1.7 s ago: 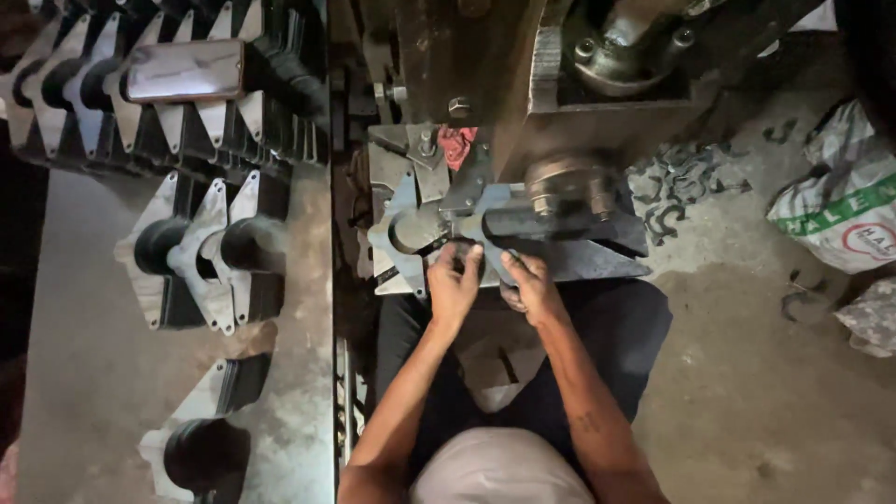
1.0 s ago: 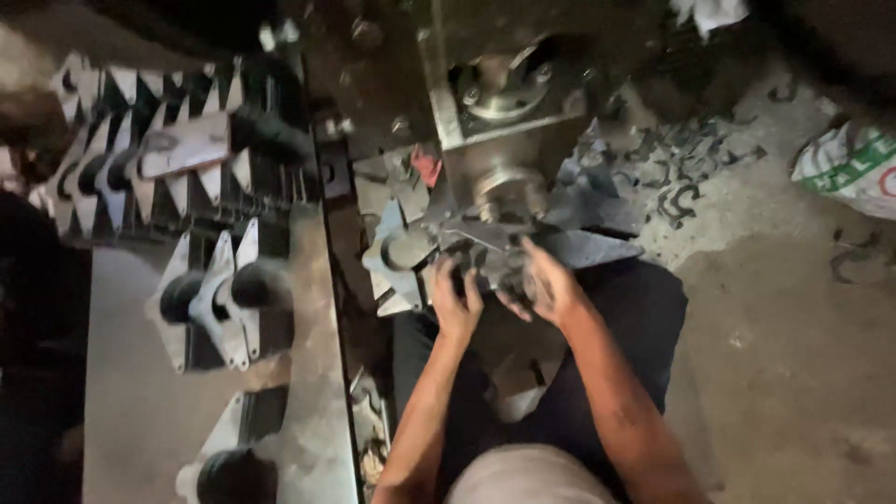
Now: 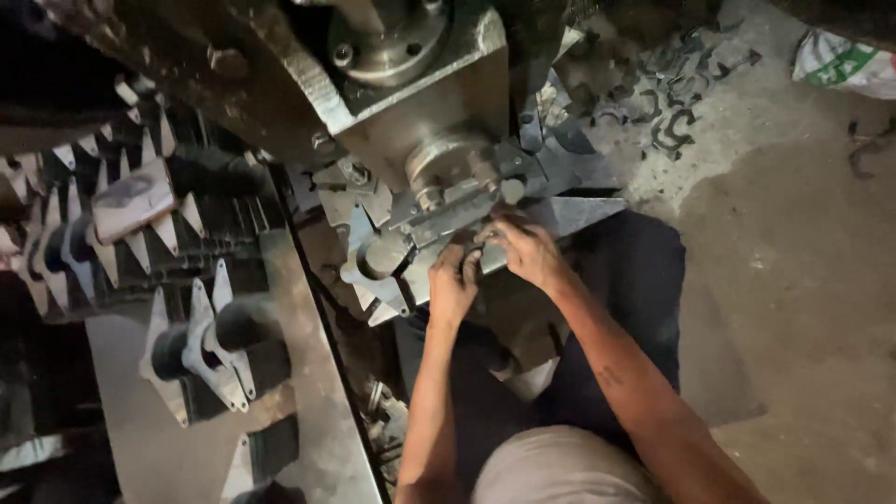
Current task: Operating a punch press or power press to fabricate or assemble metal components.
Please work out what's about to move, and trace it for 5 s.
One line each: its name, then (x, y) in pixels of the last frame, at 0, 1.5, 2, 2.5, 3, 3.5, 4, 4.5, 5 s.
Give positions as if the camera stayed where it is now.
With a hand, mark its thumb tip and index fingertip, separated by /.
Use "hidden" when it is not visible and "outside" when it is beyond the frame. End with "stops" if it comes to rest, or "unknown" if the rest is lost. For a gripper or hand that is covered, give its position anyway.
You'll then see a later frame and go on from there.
notched steel plate: (486, 224) (470, 212) (466, 211) (472, 210) (512, 209) (614, 156) hidden hidden hidden
notched steel plate: (357, 270) (357, 270) (357, 270) (357, 270) (357, 270) (368, 278) (436, 270) (435, 235) (436, 236)
left hand: (475, 253)/(470, 253) (458, 253)/(430, 243) (451, 247)/(443, 248) (453, 238)/(442, 239) (413, 258)/(388, 248) (358, 271)/(352, 286) (440, 268)/(440, 279) (448, 255)/(455, 265) (462, 268)/(456, 266)
right hand: (502, 234)/(487, 224) (507, 231)/(509, 212) (518, 218)/(511, 202) (522, 212)/(517, 198) (508, 216)/(519, 193) (614, 153)/(617, 189) (503, 290)/(488, 291) (490, 246)/(493, 262) (486, 238)/(487, 256)

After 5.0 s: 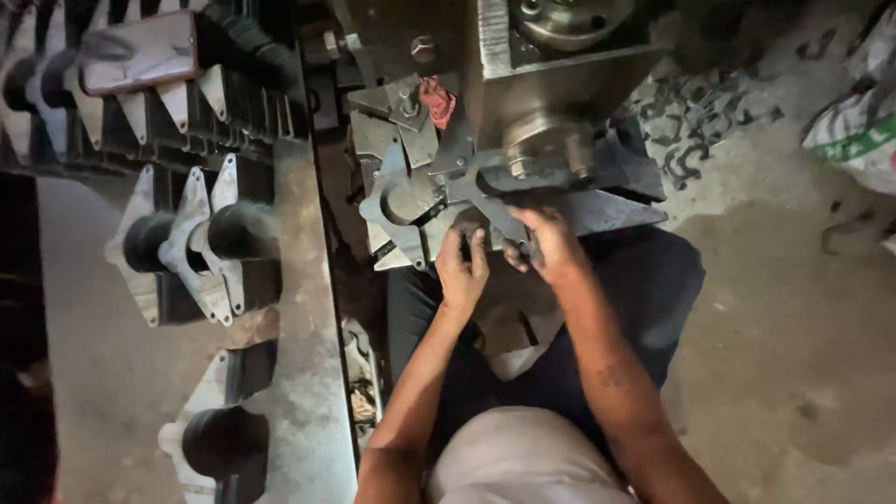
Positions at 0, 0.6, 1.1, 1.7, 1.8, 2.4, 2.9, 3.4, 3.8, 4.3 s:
notched steel plate: (472, 189) (487, 207) (511, 201) (513, 202) (516, 202) (527, 171) (513, 163) (509, 169) (549, 184) (619, 171)
left hand: (478, 232)/(473, 228) (457, 190)/(457, 198) (487, 230)/(489, 224) (493, 230)/(492, 220) (495, 230)/(493, 220) (510, 196)/(511, 165) (468, 203)/(462, 200) (476, 204)/(464, 201) (413, 202)/(389, 177) (351, 186)/(358, 206)
right hand: (517, 208)/(510, 227) (553, 218)/(549, 225) (517, 218)/(507, 207) (507, 220)/(504, 204) (510, 209)/(520, 182) (539, 203)/(565, 174) (543, 193)/(543, 178) (542, 192)/(546, 177) (538, 186)/(561, 162) (625, 170)/(605, 199)

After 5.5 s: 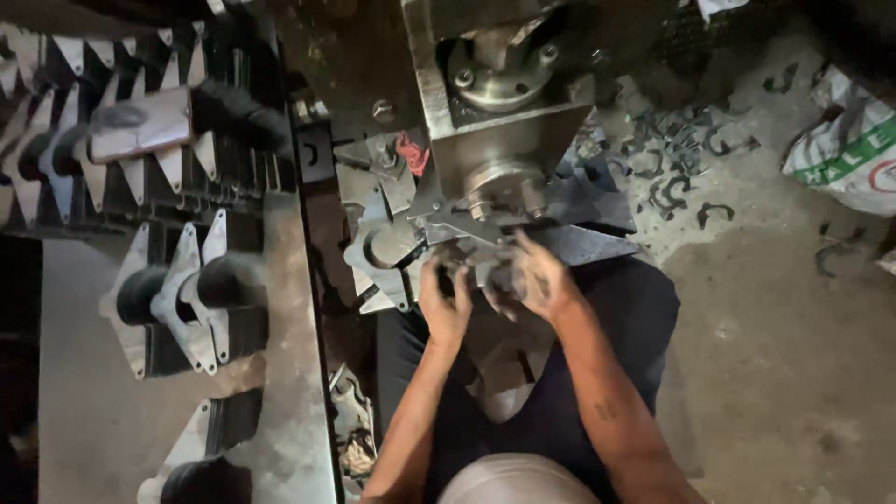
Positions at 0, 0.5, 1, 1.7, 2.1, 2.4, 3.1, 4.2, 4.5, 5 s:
notched steel plate: (479, 255) (480, 237) (513, 236) (511, 235) (527, 223) (501, 208) (486, 209) (534, 217) (653, 199) hidden
notched steel plate: (360, 253) (360, 253) (360, 253) (360, 253) (360, 253) (360, 253) (360, 253) (365, 252) (365, 254) (455, 263)
left hand: (457, 265)/(444, 256) (449, 229)/(446, 228) (480, 267)/(477, 266) (480, 272)/(480, 264) (500, 247)/(521, 219) (469, 248)/(448, 228) (464, 240)/(459, 241) (350, 245)/(334, 248) (357, 248)/(343, 265) (452, 263)/(446, 269)
right hand: (521, 233)/(489, 256) (536, 248)/(528, 244) (507, 261)/(500, 249) (503, 243)/(525, 198) (532, 245)/(544, 222) (522, 243)/(530, 221) (534, 228)/(535, 211) (525, 227)/(531, 210) (644, 192)/(633, 212) (493, 282)/(480, 288)

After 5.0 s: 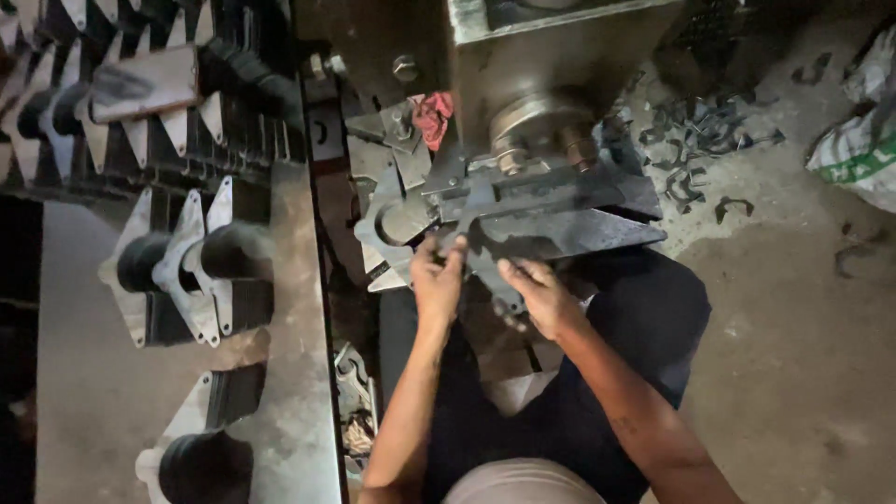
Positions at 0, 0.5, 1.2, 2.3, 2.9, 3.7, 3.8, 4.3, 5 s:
notched steel plate: (466, 238) (473, 208) (467, 211) (538, 215) (539, 217) (541, 176) (528, 175) (517, 185) (516, 187)
left hand: (462, 239)/(456, 245) (472, 231)/(473, 240) (472, 240)/(471, 243) (503, 247)/(504, 238) (501, 248)/(497, 251) (499, 215)/(523, 180) (495, 221)/(487, 191) (477, 228)/(465, 219) (479, 225)/(468, 220)
right hand: (503, 260)/(489, 267) (507, 231)/(501, 244) (498, 224)/(493, 239) (525, 235)/(517, 222) (523, 239)/(517, 231) (546, 214)/(564, 191) (540, 218)/(565, 193) (535, 231)/(550, 196) (545, 211)/(551, 195)

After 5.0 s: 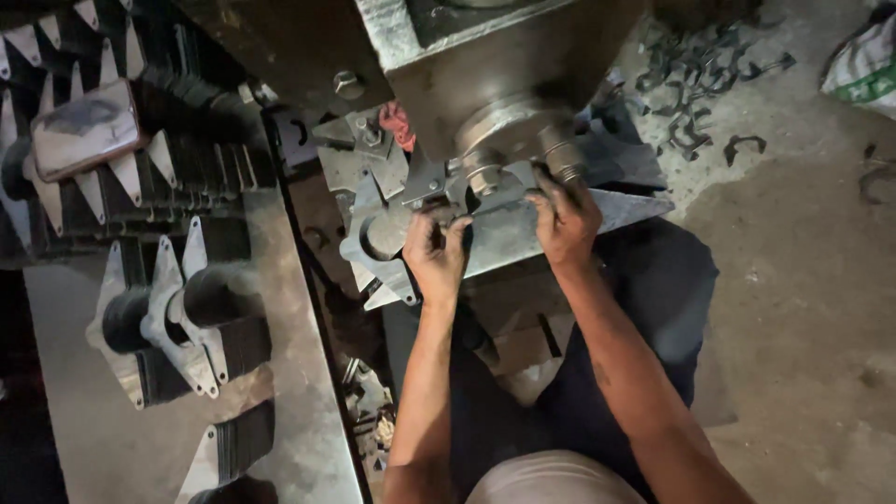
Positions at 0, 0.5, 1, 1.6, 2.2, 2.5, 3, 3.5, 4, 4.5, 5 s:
notched steel plate: (497, 174) (537, 189) (628, 145) hidden hidden hidden hidden hidden hidden hidden hidden
notched steel plate: (356, 244) (356, 244) (351, 244) (457, 204) (449, 209) (445, 208) (470, 221) (503, 204) (498, 203) (531, 181) (473, 168)
left hand: (465, 216)/(453, 213) (414, 230)/(382, 208) (344, 225)/(330, 238) (451, 216)/(461, 234) (461, 242)/(463, 248) (460, 251)/(448, 242) (439, 213)/(436, 200) (472, 239)/(471, 238) (473, 239)/(470, 236) (499, 235)/(525, 205) (457, 209)/(429, 189)
right hand: (534, 190)/(538, 171) (518, 192)/(539, 180) (623, 143)/(609, 181) (493, 224)/(494, 241) (487, 222)/(484, 239) (498, 210)/(480, 224) (541, 200)/(531, 199) (501, 228)/(494, 223) (491, 226)/(490, 216) (547, 187)/(569, 156) (511, 206)/(523, 180)

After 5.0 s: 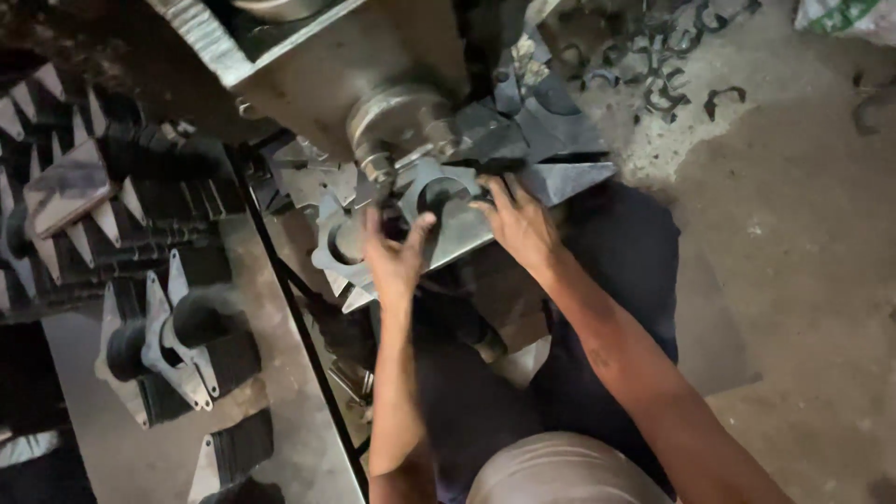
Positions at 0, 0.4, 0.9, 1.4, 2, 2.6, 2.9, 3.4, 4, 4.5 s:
notched steel plate: (431, 175) (451, 171) (457, 179) (496, 177) hidden hidden hidden hidden hidden hidden
notched steel plate: (328, 256) (328, 256) (328, 256) (354, 257) (429, 241) (411, 220) (410, 218) (456, 235) (432, 235) (469, 201)
left hand: (425, 215)/(398, 201) (422, 220)/(413, 219) (427, 224)/(417, 225) (354, 249)/(309, 256) (417, 236)/(398, 238) (430, 236)/(438, 248) (434, 240)/(437, 249) (431, 251)/(402, 240) (419, 228)/(423, 227) (459, 236)/(455, 230)
right hand: (477, 204)/(482, 178) (500, 187)/(489, 172) (492, 190)/(498, 181) (486, 187)/(500, 177) (466, 259)/(467, 258) (461, 227)/(465, 243) (455, 223)/(458, 238) (495, 204)/(474, 226) (460, 252)/(454, 260) (470, 228)/(460, 222)

